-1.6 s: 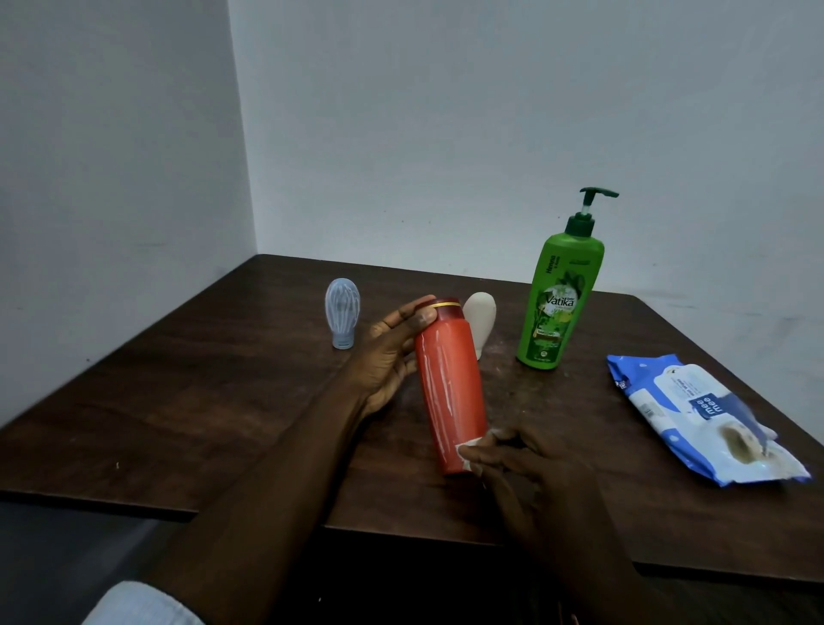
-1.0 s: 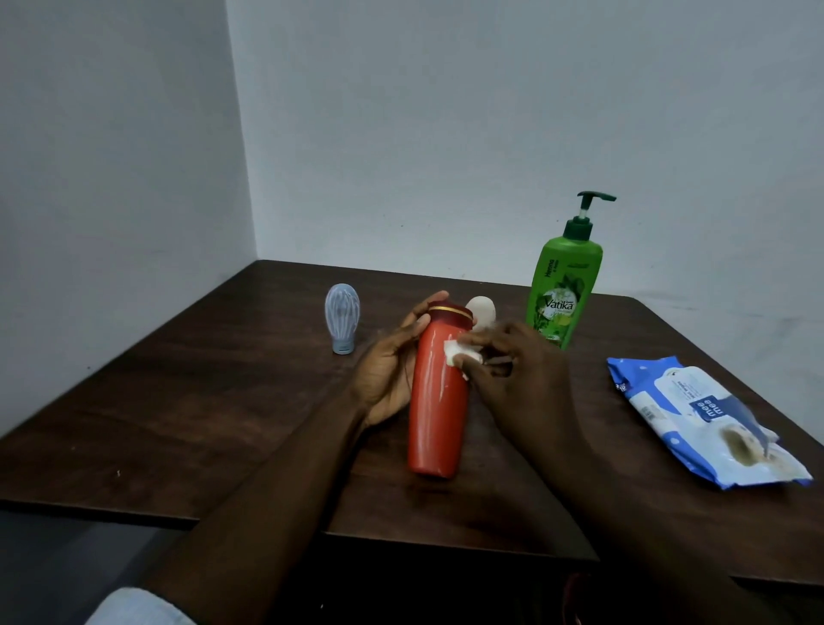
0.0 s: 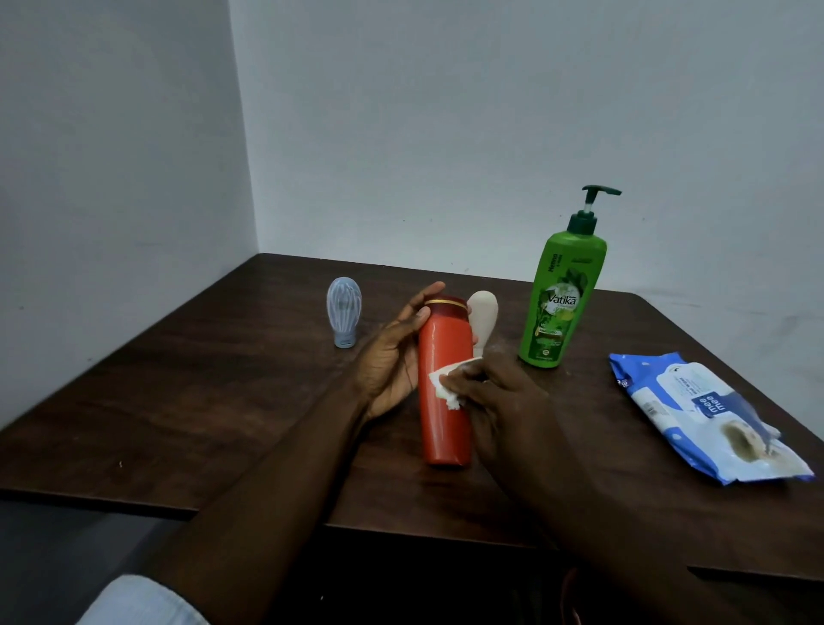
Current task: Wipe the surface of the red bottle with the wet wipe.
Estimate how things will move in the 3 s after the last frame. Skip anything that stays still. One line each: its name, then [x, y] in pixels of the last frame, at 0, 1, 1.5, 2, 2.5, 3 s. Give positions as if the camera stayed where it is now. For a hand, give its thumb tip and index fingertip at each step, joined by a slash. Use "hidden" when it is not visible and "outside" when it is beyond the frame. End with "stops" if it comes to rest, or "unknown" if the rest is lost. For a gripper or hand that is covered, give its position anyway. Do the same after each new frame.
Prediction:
white wet wipe: [448, 383] [447, 459] [435, 367] [430, 321] [430, 372] [446, 457]
right hand: [467, 403]/[445, 377] [467, 476]/[438, 455] [452, 378]/[436, 359] [445, 322]/[429, 312] [446, 379]/[427, 363] [465, 469]/[438, 454]

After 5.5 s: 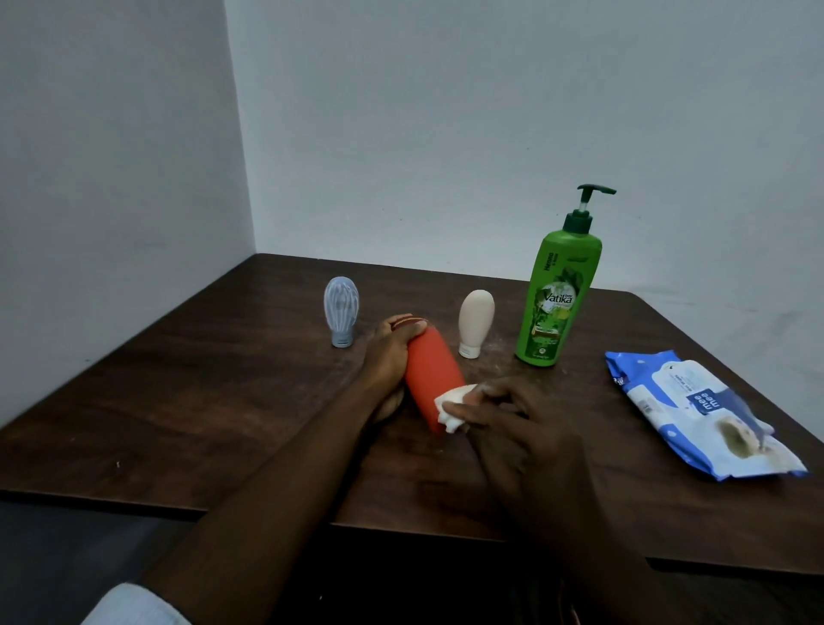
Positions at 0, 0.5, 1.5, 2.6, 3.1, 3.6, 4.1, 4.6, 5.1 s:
red shampoo bottle: [434, 375] [418, 354] [426, 357] [425, 358] [430, 358] [431, 359] [449, 355] [459, 356] [453, 384]
white wet wipe: [453, 406] [434, 366] [468, 363] [469, 389] [501, 393] [469, 402] [483, 307] [480, 286] [421, 303]
left hand: [424, 324]/[415, 317] [409, 326]/[407, 336] [408, 325]/[403, 333] [405, 322]/[405, 324] [405, 315]/[403, 312] [424, 305]/[420, 301] [460, 310]/[448, 283] [488, 353]/[478, 321] [473, 349]/[473, 323]
right hand: [445, 427]/[424, 399] [452, 393]/[449, 354] [479, 375]/[480, 349] [485, 401]/[475, 370] [510, 387]/[509, 366] [470, 403]/[470, 393] [483, 306]/[488, 285] [491, 291]/[496, 273] [436, 302]/[416, 285]

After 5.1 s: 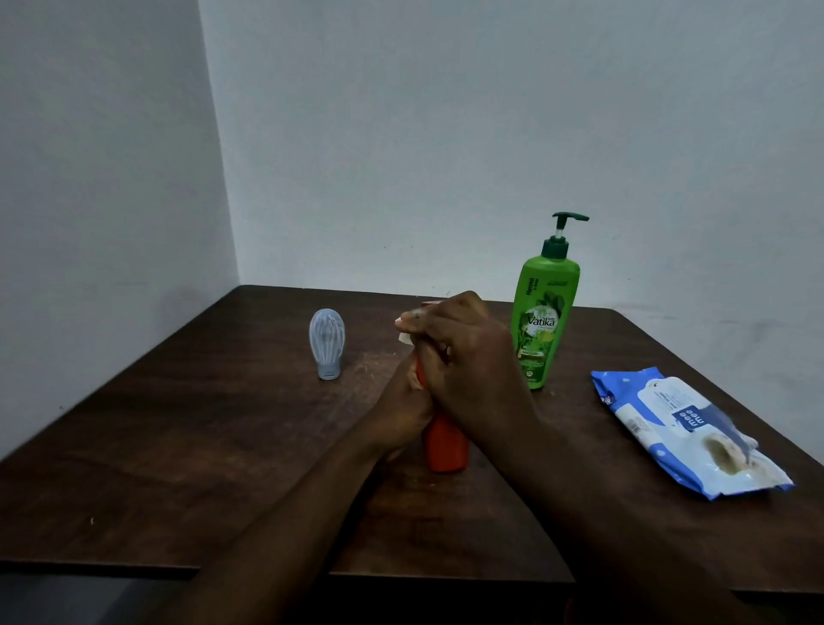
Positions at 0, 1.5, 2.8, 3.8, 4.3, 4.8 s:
red shampoo bottle: [442, 415] [448, 387] [462, 400] [455, 398] [457, 391] [476, 383]
white wet wipe: [406, 336] [439, 321] [481, 315] [461, 313] [467, 306] [518, 314]
left hand: [460, 378]/[459, 352] [467, 348]/[458, 321] [494, 406]/[466, 344] [448, 351]/[479, 363] [477, 366]/[469, 333] [484, 382]/[481, 339]
right hand: [420, 335]/[400, 319] [456, 324]/[443, 305] [487, 317]/[490, 303] [475, 311]/[464, 294] [470, 297]/[458, 286] [522, 304]/[515, 292]

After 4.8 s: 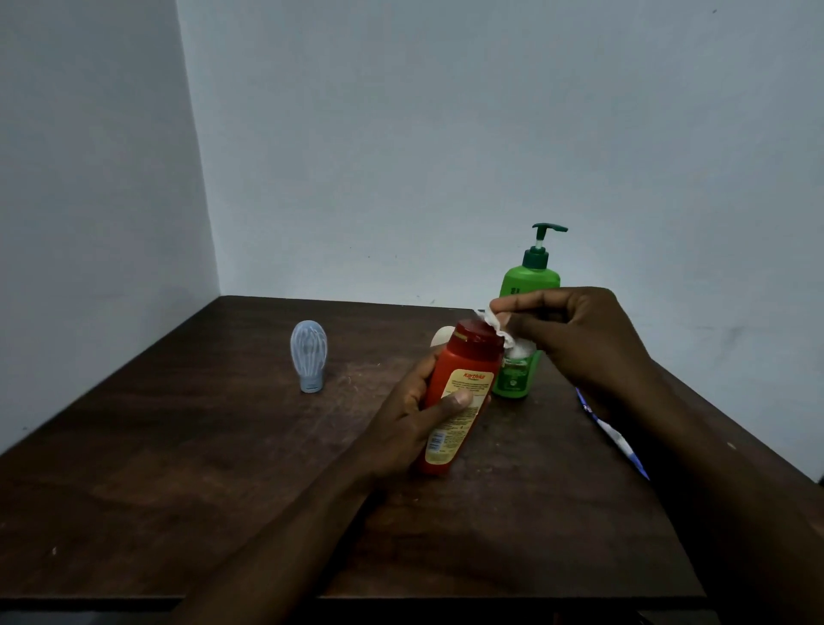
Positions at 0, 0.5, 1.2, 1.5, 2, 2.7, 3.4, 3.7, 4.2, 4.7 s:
red shampoo bottle: [458, 396] [455, 401] [455, 399] [441, 398] [431, 392] [433, 383] [387, 341] [385, 333] stops
white wet wipe: [498, 326] [451, 341] [525, 354] [466, 352] [408, 408] [454, 429] [400, 393] [398, 384] [404, 380] [406, 395]
left hand: [466, 394]/[463, 351] [471, 407]/[467, 358] [460, 391]/[460, 355] [442, 367]/[448, 345] [383, 339]/[434, 344] [415, 376]/[428, 348] [373, 342]/[369, 315] [371, 337]/[368, 308] [366, 335]/[359, 302] [313, 355]/[281, 328]
right hand: [502, 316]/[494, 304] [454, 328]/[434, 322] [532, 351]/[533, 323] [472, 354]/[471, 327] [423, 426]/[406, 410] [448, 424]/[465, 397] [402, 383]/[408, 362] [401, 375]/[409, 354] [407, 372]/[416, 351] [407, 389]/[409, 366]

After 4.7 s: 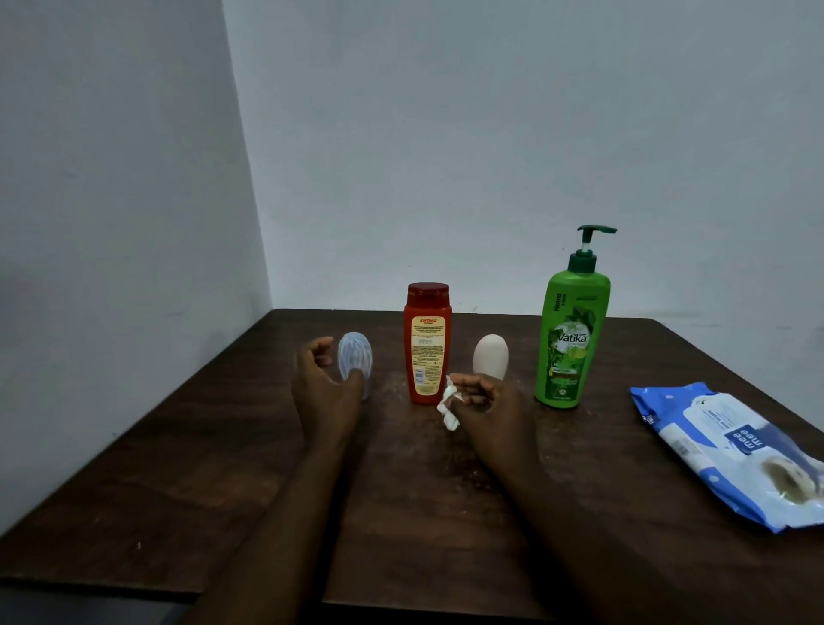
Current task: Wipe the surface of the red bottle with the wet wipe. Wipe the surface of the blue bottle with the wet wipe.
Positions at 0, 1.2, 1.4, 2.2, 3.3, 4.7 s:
white wet wipe: [449, 405] [485, 411] [492, 416] [451, 402] [431, 404] [462, 377]
small blue ribbed bottle: [355, 362] [423, 406] [445, 411] [444, 414] [440, 417] [439, 407]
left hand: [358, 366]/[327, 340] [446, 463]/[414, 412] [461, 464]/[428, 418] [453, 463]/[412, 417] [447, 455]/[385, 391] [445, 449]/[416, 409]
right hand: [451, 399]/[452, 376] [497, 410]/[488, 388] [500, 423]/[499, 402] [453, 407]/[450, 390] [450, 425]/[425, 413] [471, 386]/[461, 368]

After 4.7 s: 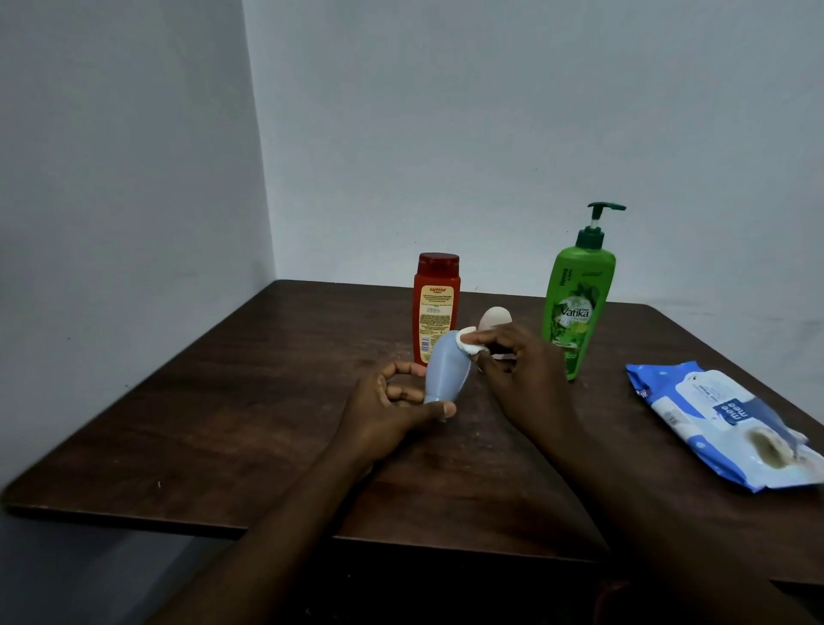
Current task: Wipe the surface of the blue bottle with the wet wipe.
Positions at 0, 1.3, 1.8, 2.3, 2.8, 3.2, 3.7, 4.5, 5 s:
white wet wipe: [470, 341] [466, 325] [460, 310] [438, 380] [451, 341] [465, 313] [438, 365] [457, 320] [453, 323]
small blue ribbed bottle: [447, 370] [441, 357] [445, 358] [439, 351] [441, 353] [442, 352] [434, 353] stops
left hand: [451, 408]/[424, 371] [443, 395]/[434, 365] [441, 388]/[437, 362] [426, 378]/[433, 359] [421, 370]/[440, 357] [420, 369]/[442, 359] [424, 360]/[450, 363] [424, 358]/[448, 373] [416, 356]/[441, 371]
right hand: [478, 351]/[470, 333] [468, 330]/[462, 312] [464, 316]/[464, 297] [452, 387]/[439, 370] [461, 346]/[453, 332] [466, 315]/[466, 299] [451, 368]/[440, 352] [460, 321]/[454, 306] [457, 323]/[450, 312]

